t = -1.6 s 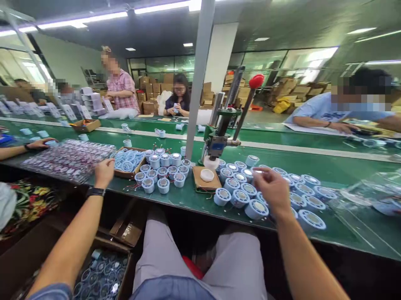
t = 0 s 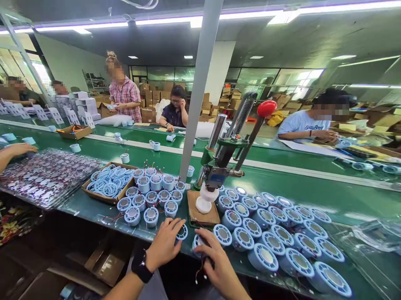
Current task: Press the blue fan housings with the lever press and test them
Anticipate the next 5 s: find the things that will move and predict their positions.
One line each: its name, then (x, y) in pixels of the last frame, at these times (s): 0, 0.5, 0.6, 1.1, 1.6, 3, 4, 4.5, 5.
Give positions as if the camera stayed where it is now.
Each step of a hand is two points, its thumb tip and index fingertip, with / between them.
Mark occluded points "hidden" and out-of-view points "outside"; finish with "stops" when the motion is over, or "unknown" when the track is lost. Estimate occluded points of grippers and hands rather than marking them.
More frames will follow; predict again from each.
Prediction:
press lever with red knob: (253, 136) (253, 136) (253, 136) (253, 136) (253, 136) (270, 192) (258, 134) stops
blue fan housing: (200, 245) (205, 245) (205, 245) (190, 233) (189, 234) (205, 202) (214, 200) (359, 241) (359, 252)
blue plastic ring: (180, 231) (187, 237) (186, 234) (190, 233) (188, 234) hidden hidden hidden hidden
left hand: (179, 242)/(186, 221) (185, 245)/(187, 224) (186, 241)/(187, 222) (185, 241)/(192, 215) (187, 243)/(186, 222) (210, 210)/(206, 190) (115, 170)/(116, 174) unknown
right hand: (207, 264)/(191, 252) (205, 253)/(208, 237) (203, 253)/(208, 236) (193, 246)/(196, 223) (195, 248)/(192, 223) (286, 205)/(285, 188) (209, 205)/(225, 193) (354, 233)/(368, 236) (256, 178)/(260, 176)

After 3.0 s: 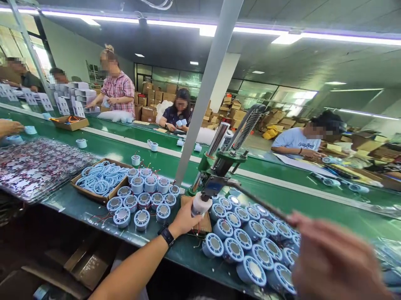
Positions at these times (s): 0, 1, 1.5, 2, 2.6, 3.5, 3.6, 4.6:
press lever with red knob: (266, 206) (259, 146) (259, 146) (259, 146) (259, 146) (259, 146) (259, 146) (253, 148)
blue fan housing: (198, 208) (207, 207) (342, 259) (340, 270) stops
blue fan housing: hidden (249, 190) (249, 190) (255, 189) (201, 256) (186, 242) (185, 243) (200, 209)
blue plastic ring: hidden hidden hidden hidden (173, 240) (184, 242) (184, 242) hidden
left hand: (202, 217)/(200, 196) (108, 166)/(109, 171) unknown
right hand: (283, 223)/(282, 204) (202, 212)/(219, 201) (337, 251)/(350, 255) (249, 188)/(253, 186) (219, 269)/(196, 256) (185, 252)/(195, 226) (184, 252)/(195, 226) (275, 105)/(260, 113)

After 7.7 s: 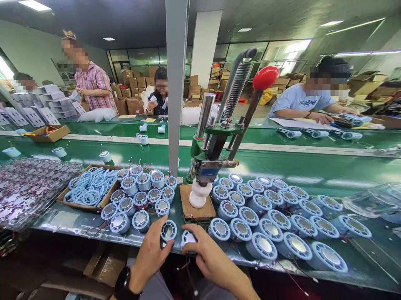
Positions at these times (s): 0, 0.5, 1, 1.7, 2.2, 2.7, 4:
press lever with red knob: (249, 112) (249, 112) (249, 112) (245, 117) (271, 145) (255, 121) (225, 125)
blue fan housing: (189, 241) (184, 237) (185, 235) (189, 196) (200, 201) (199, 203) (314, 181)
blue plastic ring: (168, 231) (184, 235) (185, 233) hidden hidden hidden hidden
left hand: (167, 237)/(167, 218) (182, 244)/(188, 218) (181, 243)/(185, 217) (192, 203)/(190, 187) (203, 205)/(201, 185) (202, 209)/(196, 186) (111, 176)/(114, 177)
right hand: (205, 263)/(177, 254) (190, 244)/(190, 223) (188, 243)/(193, 218) (265, 81)/(267, 63) (304, 91)/(276, 95) (278, 114)/(294, 78) (286, 170)/(292, 167)

